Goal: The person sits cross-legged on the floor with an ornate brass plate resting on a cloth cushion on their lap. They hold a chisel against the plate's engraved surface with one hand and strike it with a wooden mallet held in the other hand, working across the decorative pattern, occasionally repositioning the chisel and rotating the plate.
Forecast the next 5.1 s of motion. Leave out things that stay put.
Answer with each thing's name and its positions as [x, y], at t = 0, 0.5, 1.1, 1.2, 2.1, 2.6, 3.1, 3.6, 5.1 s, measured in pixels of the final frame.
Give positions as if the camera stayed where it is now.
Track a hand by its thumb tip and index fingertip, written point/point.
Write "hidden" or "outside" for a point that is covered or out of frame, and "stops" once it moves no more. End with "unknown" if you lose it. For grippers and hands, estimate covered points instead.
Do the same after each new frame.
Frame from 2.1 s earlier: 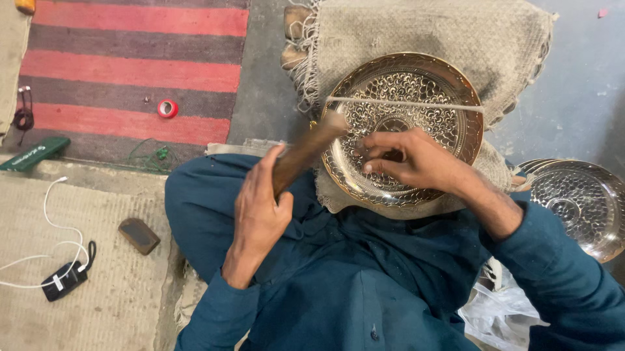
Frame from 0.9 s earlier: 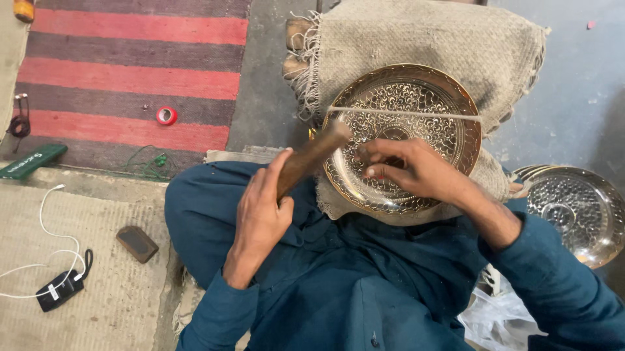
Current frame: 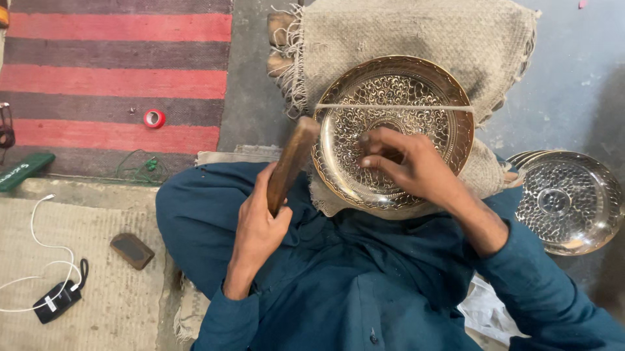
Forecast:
wooden mallet stick: [285, 171] [290, 163] [285, 155] [290, 161] [283, 147] [284, 142] [276, 160] [293, 147] [290, 139]
small metal chisel with red tape: [363, 145] [362, 146] [361, 146] [362, 148] [361, 145] [363, 142] [362, 135] [374, 136] [372, 140]
left hand: [285, 205]/[274, 163] [278, 189]/[285, 138] [279, 183]/[278, 132] [272, 183]/[285, 138] [277, 179]/[273, 127] [282, 176]/[275, 121] [263, 184]/[267, 139] [279, 180]/[282, 129] [271, 157]/[294, 113]
right hand: [366, 164]/[360, 143] [361, 165]/[359, 143] [362, 165]/[357, 144] [362, 166]/[359, 150] [364, 164]/[355, 141] [364, 160]/[360, 143] [366, 150]/[360, 137] [370, 156]/[372, 134] [367, 158]/[365, 139]

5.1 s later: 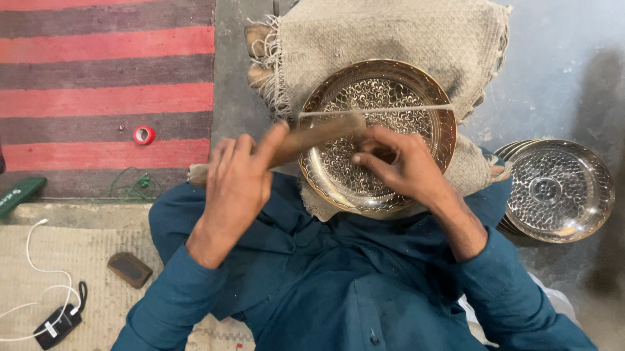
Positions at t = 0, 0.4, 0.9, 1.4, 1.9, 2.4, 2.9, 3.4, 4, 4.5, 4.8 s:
wooden mallet stick: [279, 147] [279, 149] [277, 144] [281, 128] [288, 137] [292, 133] [302, 119] [287, 131] [287, 130] [299, 91] [285, 123]
small metal chisel with red tape: [361, 142] [362, 143] [361, 138] [360, 140] [374, 137] [373, 142] [372, 140] [371, 144] [372, 139] [368, 139] [392, 134]
left hand: [262, 166]/[281, 122] [263, 166]/[281, 123] [262, 167]/[272, 118] [263, 155]/[272, 99] [272, 172]/[275, 119] [270, 147]/[304, 101] [275, 152]/[294, 95] [270, 139]/[295, 95] [264, 141]/[295, 96] [262, 127]/[299, 90] [263, 160]/[269, 105]
right hand: [357, 160]/[354, 141] [356, 160]/[355, 144] [360, 156]/[358, 137] [359, 157]/[358, 135] [370, 153]/[374, 131] [366, 154]/[374, 134] [364, 157]/[372, 134] [363, 156]/[369, 135] [365, 155]/[367, 133] [363, 154]/[367, 133] [383, 143]/[385, 131]

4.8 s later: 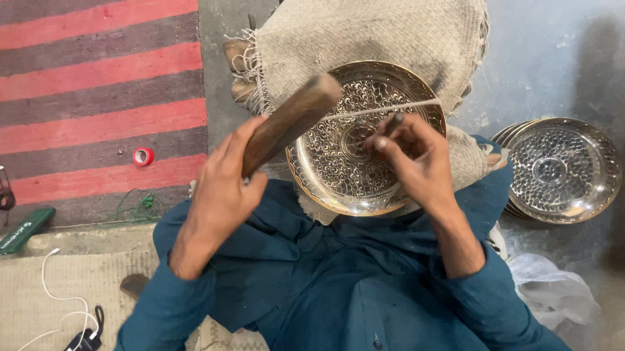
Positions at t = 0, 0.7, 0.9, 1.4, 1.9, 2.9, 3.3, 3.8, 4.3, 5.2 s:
wooden mallet stick: [276, 133] [293, 138] [304, 120] [298, 131] [295, 124] [296, 121] [290, 123] [310, 100] [300, 131] [322, 104]
small metal chisel with red tape: [385, 132] [378, 143] [378, 144] [378, 144] [376, 143] [374, 144] [372, 144] [375, 142] [382, 147] [381, 147]
left hand: [259, 172]/[258, 117] [270, 163]/[289, 111] [281, 149]/[300, 90] [270, 145]/[307, 100] [273, 137]/[304, 94] [270, 131]/[301, 89] [265, 126]/[302, 90] [280, 131]/[298, 74] [277, 163]/[288, 113] [290, 138]/[311, 82]
right hand: [377, 141]/[377, 129] [370, 156]/[376, 135] [369, 156]/[377, 136] [370, 159]/[377, 136] [368, 159]/[377, 135] [369, 159]/[374, 135] [368, 158]/[372, 132] [369, 157]/[374, 138] [376, 160]/[382, 140] [374, 161]/[382, 141]

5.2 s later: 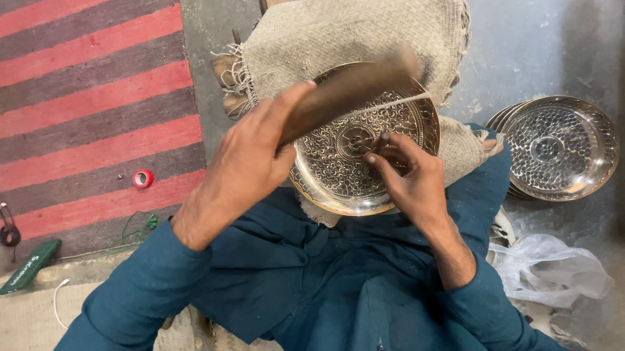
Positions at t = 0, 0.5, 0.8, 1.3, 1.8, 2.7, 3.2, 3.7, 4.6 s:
wooden mallet stick: [315, 108] [306, 130] [297, 136] [307, 121] [297, 134] [302, 121] [316, 136] [304, 136] [298, 132]
left hand: [287, 145]/[302, 88] [280, 155]/[301, 106] [277, 139]/[313, 103] [281, 145]/[306, 95] [274, 140]/[306, 104] [274, 138]/[303, 96] [290, 172]/[299, 120] [278, 165]/[294, 117] [275, 141]/[312, 101]

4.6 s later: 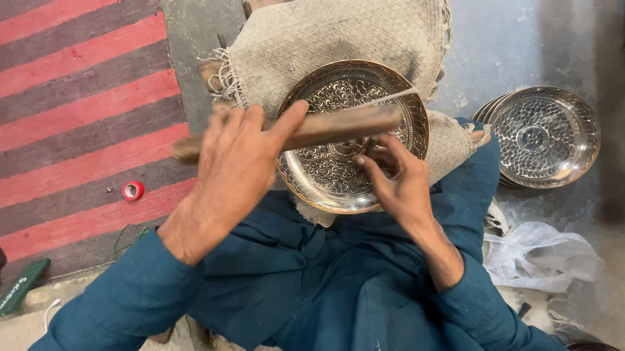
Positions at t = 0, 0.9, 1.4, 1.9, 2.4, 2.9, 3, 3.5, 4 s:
wooden mallet stick: [290, 134] [299, 129] [286, 138] [282, 141] [280, 132] [288, 137] [295, 148] [296, 137] [290, 129]
left hand: [267, 144]/[302, 102] [273, 160]/[288, 103] [261, 150]/[289, 106] [253, 146]/[287, 110] [259, 133]/[299, 97] [262, 169]/[271, 118] [269, 178]/[281, 130] [272, 172]/[289, 114] [262, 162]/[279, 109]
right hand: [361, 160]/[368, 137] [361, 160]/[366, 142] [362, 161]/[363, 138] [360, 162]/[362, 145] [359, 159]/[363, 144] [366, 169]/[365, 146] stops

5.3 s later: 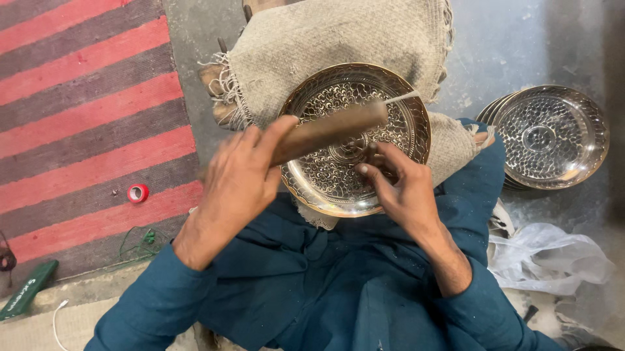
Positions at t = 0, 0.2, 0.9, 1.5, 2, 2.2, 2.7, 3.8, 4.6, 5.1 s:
wooden mallet stick: [297, 141] [295, 142] [292, 122] [298, 300] [321, 299] [321, 299] [321, 291] [286, 168] [306, 123] [289, 141]
small metal chisel with red tape: [369, 155] [368, 154] [366, 155] [477, 117] [432, 83] [434, 80] [488, 144] [369, 153] [365, 152] [367, 148]
left hand: [274, 168]/[289, 119] [272, 170]/[286, 120] [262, 156]/[290, 116] [296, 322]/[301, 287] [322, 202]/[310, 200] [296, 177]/[291, 170] [320, 313]/[311, 285] [274, 199]/[281, 146] [284, 161]/[299, 98] [273, 164]/[296, 108]
right hand: [364, 167]/[367, 146] [363, 167]/[365, 147] [363, 170]/[365, 151] [474, 107]/[469, 102] [425, 90]/[418, 86] [423, 86]/[421, 84] [482, 151]/[480, 144] [364, 166]/[364, 155] [360, 165]/[358, 155] [362, 162]/[365, 140]

